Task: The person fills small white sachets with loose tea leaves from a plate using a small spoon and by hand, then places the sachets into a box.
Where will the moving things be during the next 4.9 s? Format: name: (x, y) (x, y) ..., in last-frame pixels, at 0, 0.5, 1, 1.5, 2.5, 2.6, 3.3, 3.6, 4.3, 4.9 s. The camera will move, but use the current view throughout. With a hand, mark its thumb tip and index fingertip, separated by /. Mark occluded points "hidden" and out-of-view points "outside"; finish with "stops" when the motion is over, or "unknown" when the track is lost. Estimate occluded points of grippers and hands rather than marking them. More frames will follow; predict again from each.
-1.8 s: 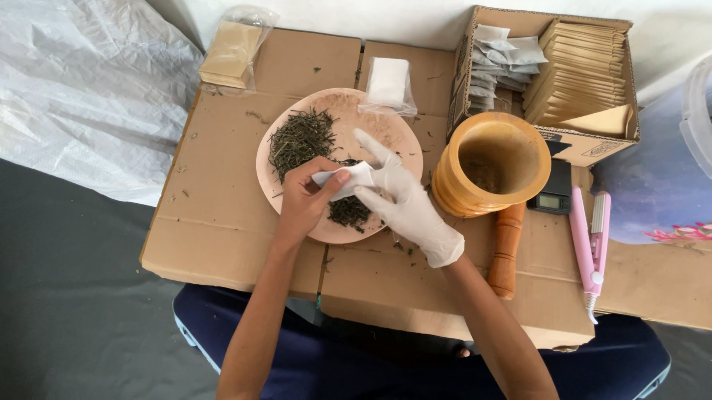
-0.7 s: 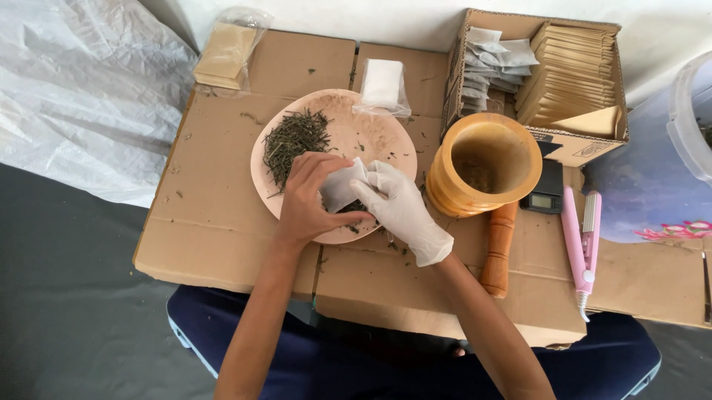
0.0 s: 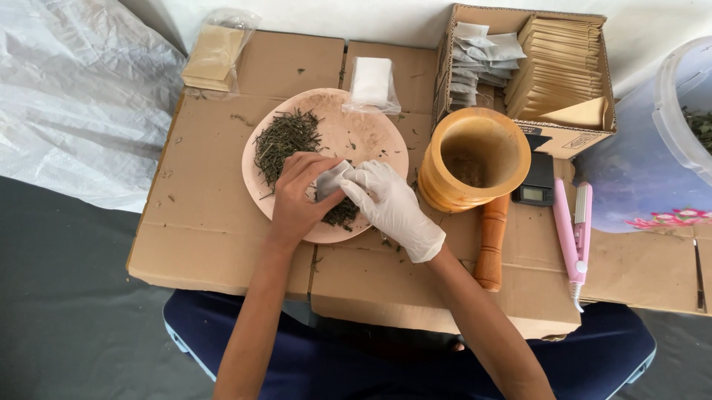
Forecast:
small white tea sachet: (332, 181) (333, 181) (334, 179) (334, 180) (337, 181) (338, 181) (346, 186) (348, 185) (345, 179) (341, 179)
small clear plastic spoon: hidden hidden hidden (370, 199) (384, 193) (384, 192) (374, 225) (367, 224) (380, 192) (391, 179)
left hand: (351, 185)/(340, 159) (351, 182)/(340, 168) (344, 180)/(336, 167) (346, 183)/(335, 169) (351, 190)/(336, 170) (351, 189)/(337, 169) (352, 191)/(345, 178) (352, 191)/(344, 177) (356, 191)/(344, 170) (357, 192)/(340, 168)
right hand: (344, 184)/(343, 187) (343, 183)/(343, 176) (340, 189)/(332, 178) (377, 220)/(391, 170) (401, 225)/(392, 189) (403, 225)/(390, 193) (401, 230)/(385, 220) (384, 241)/(378, 228) (412, 210)/(393, 197) (443, 212)/(415, 193)

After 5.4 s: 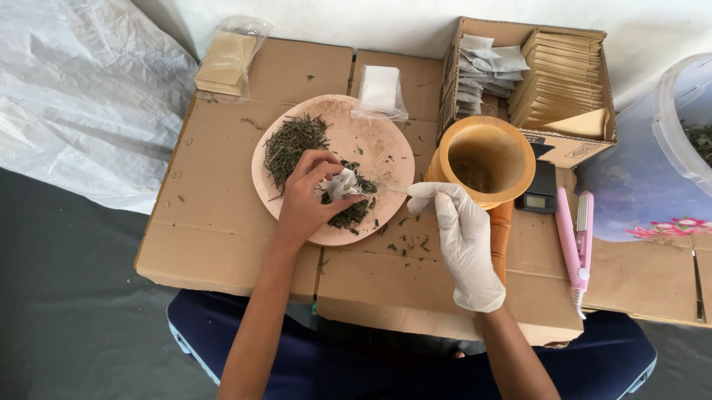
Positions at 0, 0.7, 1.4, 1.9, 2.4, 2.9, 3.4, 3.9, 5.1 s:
small white tea sachet: (343, 184) (343, 182) (346, 177) (324, 168) (326, 168) (345, 178) stops
small clear plastic spoon: (384, 189) (369, 184) (393, 177) (353, 232) (379, 222) (391, 211) (391, 202) (404, 186) (399, 176)
left hand: (364, 195)/(347, 174) (361, 192)/(345, 173) (359, 187)/(342, 171) (335, 168)/(318, 162) (337, 170)/(322, 161) (350, 187)/(339, 172) (351, 185)/(340, 168) (356, 187)/(347, 165) (358, 189)/(348, 167)
right hand: (441, 192)/(411, 191) (395, 190)/(384, 190) (425, 198)/(407, 194) (402, 238)/(379, 233) (424, 231)/(403, 224) (425, 222)/(405, 216) (441, 214)/(414, 202) (448, 222)/(425, 201) (444, 231)/(423, 202)

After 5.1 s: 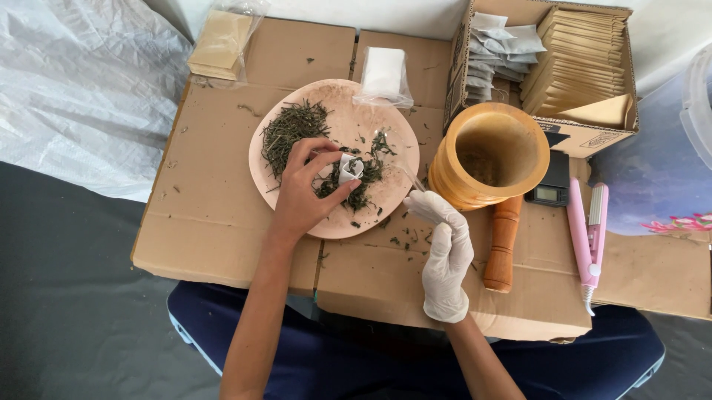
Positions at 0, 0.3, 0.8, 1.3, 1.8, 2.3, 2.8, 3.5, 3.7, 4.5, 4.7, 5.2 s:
small clear plastic spoon: (403, 169) (386, 176) (383, 181) (364, 167) (382, 156) (377, 164) (400, 158) (389, 181) (388, 183) (402, 186) (406, 174) (379, 181)
right hand: (449, 228)/(428, 196) (431, 229)/(408, 202) (420, 203)/(397, 195) (389, 162)/(376, 160) (417, 151)/(397, 153) (422, 152)/(399, 166) (447, 172)/(419, 161) (418, 203)/(401, 187) (425, 202)/(403, 186) (460, 212)/(434, 194) (468, 213)/(440, 191) (418, 221)/(397, 203)

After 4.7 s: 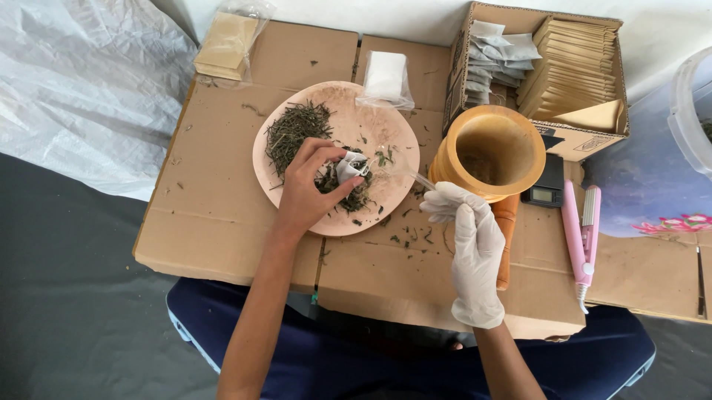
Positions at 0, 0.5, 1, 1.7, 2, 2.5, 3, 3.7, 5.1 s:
small clear plastic spoon: (408, 171) (383, 176) (403, 168) (384, 177) hidden hidden hidden hidden hidden
left hand: (361, 178)/(347, 157) (362, 178)/(348, 157) (360, 176)/(349, 156) (357, 173)/(342, 161) (359, 174)/(346, 162) (363, 170)/(360, 150) (361, 171)/(364, 150) (360, 175)/(363, 152) (370, 181)/(355, 140)
right hand: (467, 207)/(441, 187) (420, 214)/(400, 198) (431, 202)/(413, 190) (385, 193)/(389, 164) (353, 173)/(354, 155) (386, 155)/(383, 134) (357, 181)/(357, 167) (357, 184)/(356, 171) (365, 165)/(374, 165)

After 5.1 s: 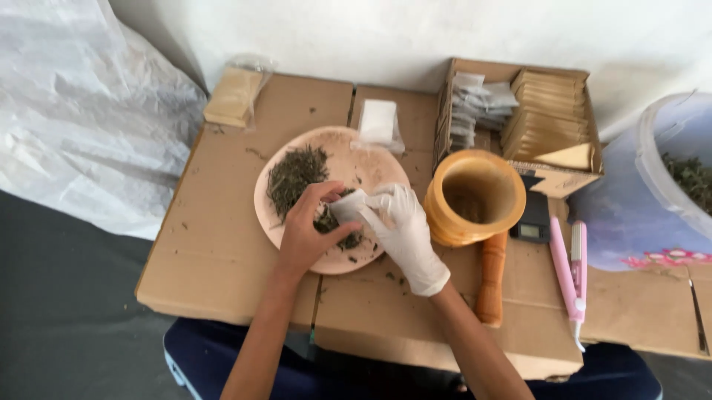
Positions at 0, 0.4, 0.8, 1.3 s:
small white tea sachet: (348, 207) (348, 216) (339, 208) (316, 198)
small clear plastic spoon: hidden hidden (385, 204) (387, 225)
left hand: (361, 220)/(346, 182) (362, 226)/(357, 197) (347, 209)/(347, 194) (325, 196)/(326, 180)
right hand: (357, 204)/(364, 204) (352, 215)/(357, 216) (377, 211)/(386, 195) (390, 244)/(405, 226)

